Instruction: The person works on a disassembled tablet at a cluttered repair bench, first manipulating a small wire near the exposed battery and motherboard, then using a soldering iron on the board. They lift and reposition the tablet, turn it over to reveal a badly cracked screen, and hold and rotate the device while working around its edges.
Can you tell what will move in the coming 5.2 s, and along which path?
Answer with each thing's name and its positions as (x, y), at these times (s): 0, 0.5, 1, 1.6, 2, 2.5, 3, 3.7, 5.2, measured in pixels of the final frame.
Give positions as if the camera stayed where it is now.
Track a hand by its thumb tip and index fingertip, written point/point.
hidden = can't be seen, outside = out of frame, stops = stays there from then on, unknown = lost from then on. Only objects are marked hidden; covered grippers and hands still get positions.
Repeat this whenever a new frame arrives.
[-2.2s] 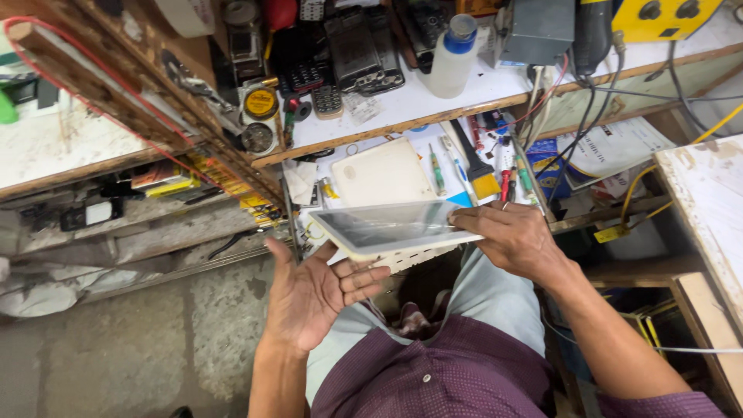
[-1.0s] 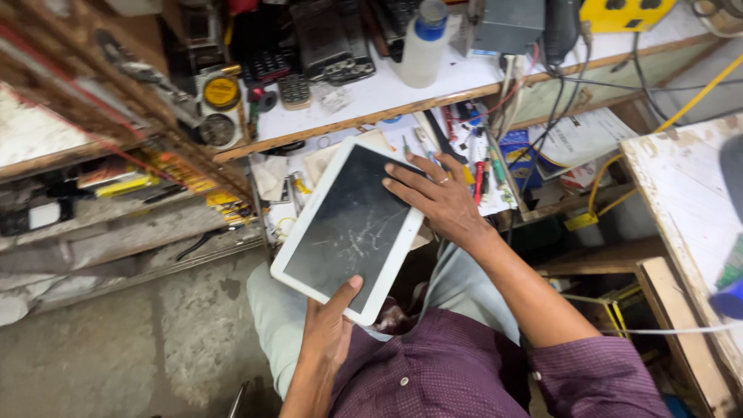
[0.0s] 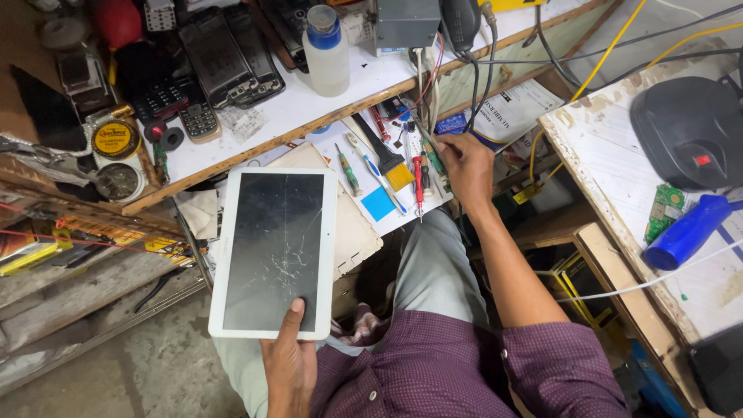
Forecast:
white tablet with cracked screen: (275, 252) (275, 253) (277, 254) (311, 252) (369, 251) (303, 270) (349, 265) (350, 262) (354, 272)
black multi-connector charging cable: (474, 116) (474, 116) (463, 160) (422, 266) (446, 239) (476, 207) (448, 234) (446, 255) hidden
left hand: (297, 303)/(272, 282) (298, 304)/(274, 283) (302, 307)/(277, 288) (326, 314)/(308, 290) (353, 323)/(345, 291) (304, 342)/(293, 310) (334, 338)/(328, 306) (332, 335)/(331, 306) (329, 347)/(326, 318)
right hand: (440, 145)/(441, 134) (423, 120)/(437, 124) (461, 147)/(469, 152) (422, 281)/(419, 282) (422, 266)/(412, 258) (532, 181)/(531, 179) (415, 299)/(408, 275) (468, 244)/(468, 246) (387, 327)/(372, 313)

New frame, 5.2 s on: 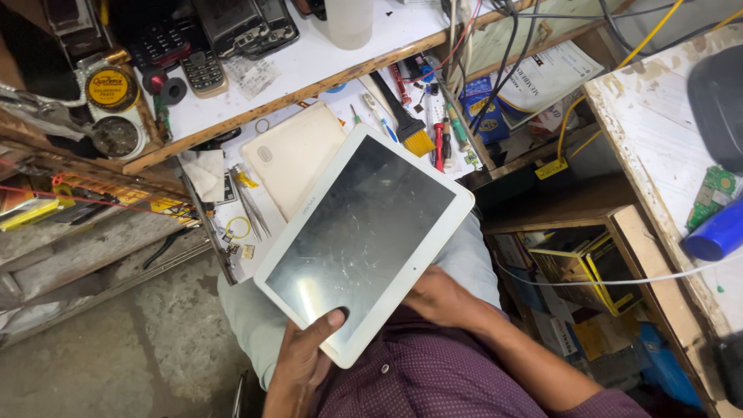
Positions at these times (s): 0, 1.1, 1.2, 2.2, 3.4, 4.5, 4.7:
white tablet with cracked screen: (363, 242) (317, 198) (317, 196) (307, 191) (314, 199) stops
black multi-connector charging cable: hidden (407, 242) (406, 240) (391, 262) (389, 276) (408, 272) (408, 272)
left hand: (336, 315)/(333, 286) (313, 249)/(327, 240) (313, 246)/(327, 239) (302, 243)/(310, 240) (328, 253)/(312, 234) (332, 246)/(312, 227) (333, 246)/(310, 227)
right hand: (395, 299)/(380, 284) (406, 246)/(393, 240) (404, 242)/(391, 238) (367, 260)/(367, 245) (385, 270)/(382, 258) (438, 113)/(442, 65) (461, 36)/outside

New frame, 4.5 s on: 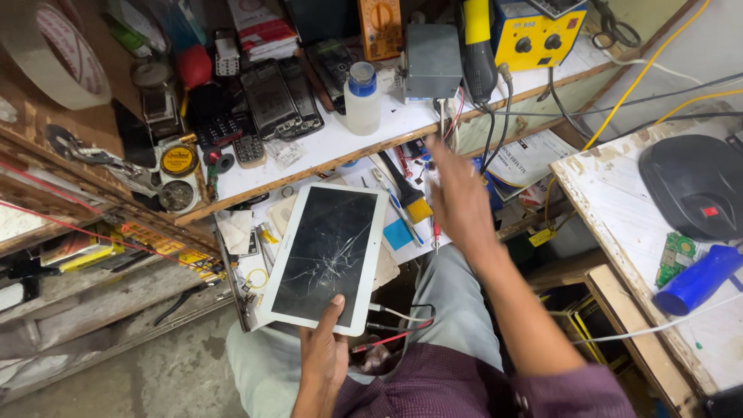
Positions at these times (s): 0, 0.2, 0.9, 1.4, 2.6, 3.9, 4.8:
white tablet with cracked screen: (326, 257) (327, 257) (332, 253) (342, 254) (352, 234) (344, 210) (341, 208)
grey metal box: (433, 59) (433, 59) (418, 65) stops
left hand: (338, 302)/(320, 285) (339, 303)/(319, 285) (348, 302)/(324, 284) (355, 306)/(344, 287) (341, 297)/(335, 281) (318, 262)/(317, 249) (314, 262)/(317, 250)
right hand: (434, 184)/(435, 146) (452, 125)/(441, 82) (435, 142)/(430, 107) (404, 255)/(405, 229) (388, 265)/(382, 262) (374, 242)/(374, 243) (371, 240)/(371, 239)

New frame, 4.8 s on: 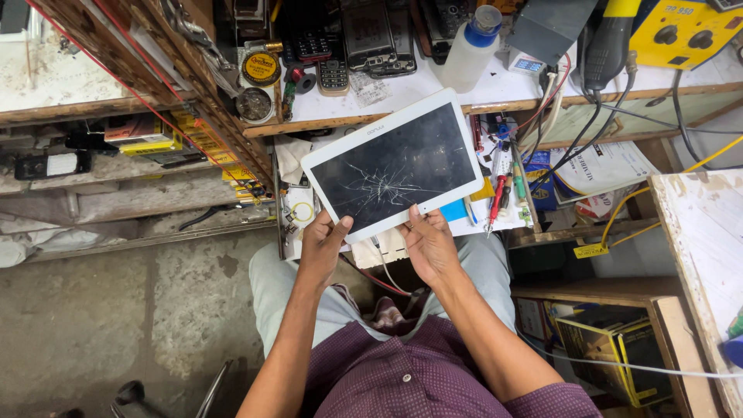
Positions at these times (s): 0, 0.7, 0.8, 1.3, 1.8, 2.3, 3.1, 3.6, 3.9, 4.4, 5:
right hand: (413, 207)/(413, 207) (413, 206)/(412, 205) (413, 206)/(414, 205) (413, 206)/(415, 205) (413, 207)/(413, 205) (414, 206)/(412, 205) (415, 206)/(413, 205) (463, 262)/(451, 253) (461, 301)/(461, 303) (453, 297)/(453, 294) (454, 294)/(454, 293)

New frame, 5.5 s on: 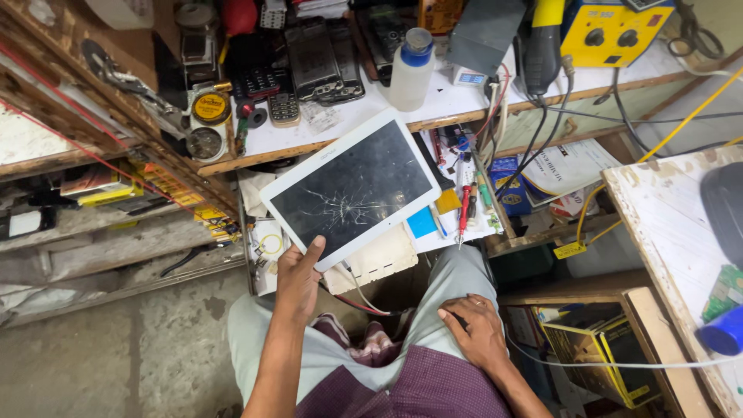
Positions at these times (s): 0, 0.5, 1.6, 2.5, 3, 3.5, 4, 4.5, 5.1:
white tablet with cracked screen: (351, 189) (349, 188) (354, 186) (352, 208) (345, 209) (346, 211) (347, 214) stops
black multi-connector charging cable: (371, 308) (371, 308) (371, 308) (370, 320) (366, 321) (364, 327) stops
left hand: (319, 239)/(325, 231) (317, 237)/(323, 228) (323, 239)/(328, 229) (328, 273)/(329, 260) (327, 278)/(329, 265) (327, 279)/(329, 267) (330, 281)/(334, 272) stops
right hand: (443, 314)/(444, 310) (442, 314)/(444, 310) (403, 305)/(401, 294) (361, 295)/(361, 287) (362, 296)/(364, 288) (363, 301)/(366, 294) (367, 300)/(370, 291) stops

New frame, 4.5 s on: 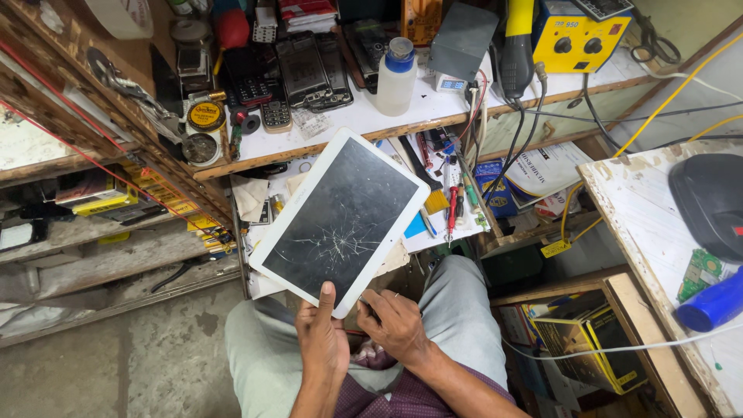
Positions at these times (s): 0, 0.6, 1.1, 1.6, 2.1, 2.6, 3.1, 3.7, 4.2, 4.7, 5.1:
left hand: (325, 287)/(329, 278) (326, 287)/(330, 277) (321, 285)/(322, 273) (332, 285)/(333, 274) (330, 285)/(333, 274) (331, 284)/(336, 279) (330, 284)/(333, 275) (329, 280)/(332, 273) (324, 274)/(328, 262) (321, 269)/(327, 259) (319, 263)/(325, 254)
right hand: (363, 302)/(365, 294) (364, 303)/(366, 299) (363, 304)/(363, 288) (367, 302)/(371, 290) (365, 304)/(369, 293) (364, 304)/(367, 291) (364, 305)/(367, 292) (361, 305)/(365, 290) (386, 291)/(384, 279) (397, 276)/(392, 263) (376, 287)/(371, 270)

